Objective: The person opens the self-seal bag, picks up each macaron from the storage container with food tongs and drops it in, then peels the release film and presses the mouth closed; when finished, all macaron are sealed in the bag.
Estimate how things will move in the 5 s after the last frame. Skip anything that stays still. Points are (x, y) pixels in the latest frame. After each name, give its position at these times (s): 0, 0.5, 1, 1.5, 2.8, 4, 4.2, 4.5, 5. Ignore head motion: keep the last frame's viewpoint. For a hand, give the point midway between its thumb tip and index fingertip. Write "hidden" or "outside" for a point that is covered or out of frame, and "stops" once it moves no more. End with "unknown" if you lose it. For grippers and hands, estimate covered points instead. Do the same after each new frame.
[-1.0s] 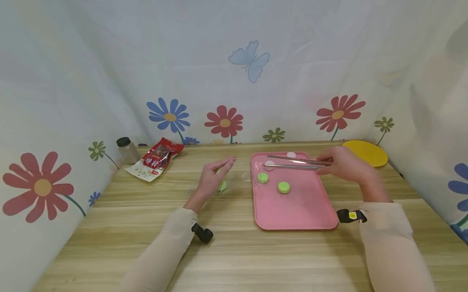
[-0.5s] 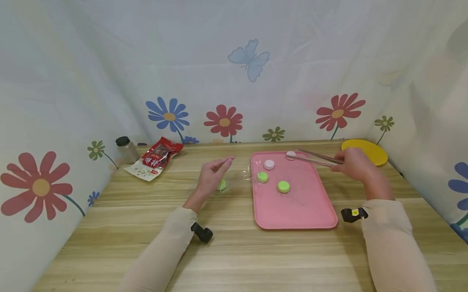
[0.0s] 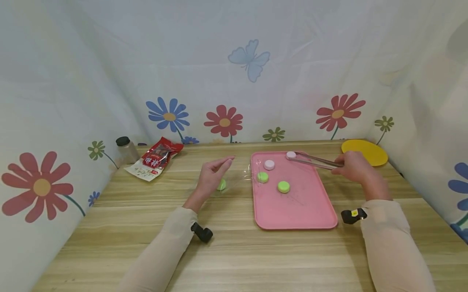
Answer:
metal food tongs: (317, 161) (317, 162) (317, 163) (313, 151) (245, 166) (250, 167) (269, 170) (300, 160) (297, 172)
pink macaron: (291, 155) (291, 155) (291, 156) (282, 141) hidden hidden hidden hidden hidden
right hand: (325, 170) (324, 171) (323, 170) (321, 160) (256, 173) (263, 174) (281, 175) (308, 169) (309, 175)

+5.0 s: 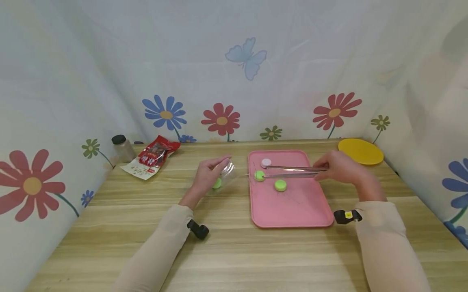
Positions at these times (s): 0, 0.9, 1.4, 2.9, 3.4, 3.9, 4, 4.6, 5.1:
metal food tongs: (294, 171) (295, 173) (303, 166) (294, 173) (294, 173) (294, 170) (293, 169) (275, 172) (248, 176)
green macaron: (260, 175) (266, 174) (270, 166) (266, 172) (266, 172) (264, 169) (262, 168) (244, 172) (218, 181)
right hand: (306, 174) (307, 174) (315, 170) (303, 175) (304, 177) (304, 173) (303, 172) (287, 173) (257, 178)

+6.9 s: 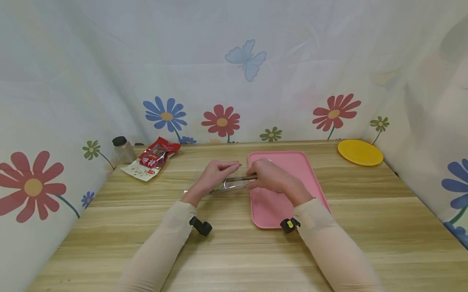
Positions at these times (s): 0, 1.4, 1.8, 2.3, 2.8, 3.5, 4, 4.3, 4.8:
metal food tongs: (234, 183) (314, 184) (314, 185) (314, 185) (313, 177) (270, 172) (241, 175) (237, 177) (237, 176)
green macaron: (280, 187) (280, 187) (280, 186) (280, 186) (279, 176) (237, 173) hidden hidden hidden
right hand: (241, 184) (326, 184) (326, 184) (325, 184) (324, 180) (280, 176) (248, 178) (243, 179) (243, 179)

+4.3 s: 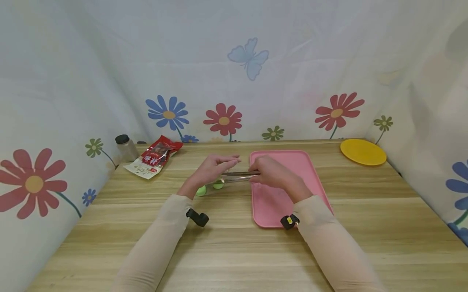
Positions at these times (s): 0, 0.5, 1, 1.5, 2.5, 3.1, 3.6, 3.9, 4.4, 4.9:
metal food tongs: (238, 176) (239, 175) (245, 174) (291, 165) (295, 166) (298, 161) (290, 166) (279, 169) (262, 176) (252, 181)
pink macaron: (268, 162) (268, 162) (268, 162) (268, 162) (268, 162) (270, 156) (256, 163) (247, 167) (230, 176) (219, 183)
right hand: (245, 178) (245, 178) (254, 177) (301, 170) (304, 171) (307, 167) (304, 168) (289, 172) (272, 178) (262, 182)

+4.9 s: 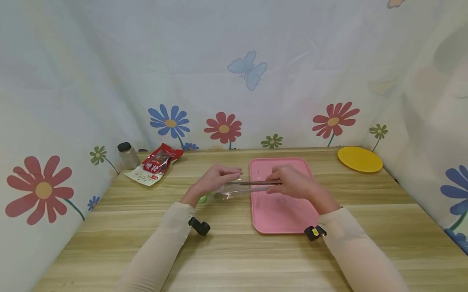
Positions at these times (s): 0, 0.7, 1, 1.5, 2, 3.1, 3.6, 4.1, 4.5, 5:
metal food tongs: (251, 187) (246, 193) (246, 194) (243, 193) (243, 193) (324, 157) (325, 167) (326, 170) (330, 174) (330, 174)
pink macaron: (219, 189) (216, 199) (215, 200) (210, 198) stops
right hand: (260, 188) (257, 193) (259, 193) (254, 194) (257, 192) (329, 169) (329, 181) (326, 180) (326, 176) (290, 168)

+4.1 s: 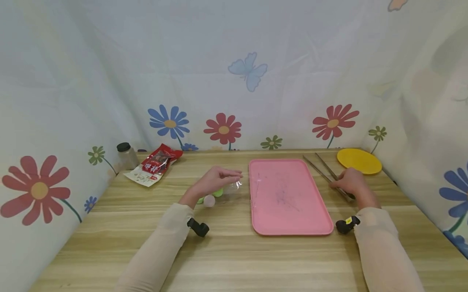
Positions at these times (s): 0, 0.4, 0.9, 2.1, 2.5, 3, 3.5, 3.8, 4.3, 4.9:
clear self-seal bag: (227, 191) (227, 190) (227, 190) (226, 190) (224, 189) (223, 189) (221, 195) (223, 198) (226, 209) (226, 215)
pink macaron: hidden hidden hidden hidden (223, 178) (218, 181) (214, 183) (214, 189) (209, 204) (207, 215)
pink macaron: (209, 201) (209, 201) (209, 201) (209, 201) (210, 201) (212, 201) (213, 210) (223, 216) (238, 219) (243, 221)
green macaron: (200, 201) (200, 201) (200, 201) (200, 201) (202, 196) (201, 204) (200, 212) (211, 220) (231, 231) (240, 234)
green macaron: hidden hidden hidden hidden (213, 182) (213, 182) (206, 190) (209, 197) (212, 214) (214, 223)
green macaron: (218, 193) (218, 193) (218, 193) (218, 193) (217, 191) (217, 191) (215, 197) (221, 203) (226, 211) (229, 215)
left hand: (236, 177) (237, 177) (236, 176) (236, 173) (231, 160) (228, 173) (216, 177) (215, 181) (203, 194) (203, 190)
right hand: (326, 182) (325, 178) (289, 170) (235, 200) (234, 201) (235, 202) (243, 206) (251, 202) (249, 188) (246, 187)

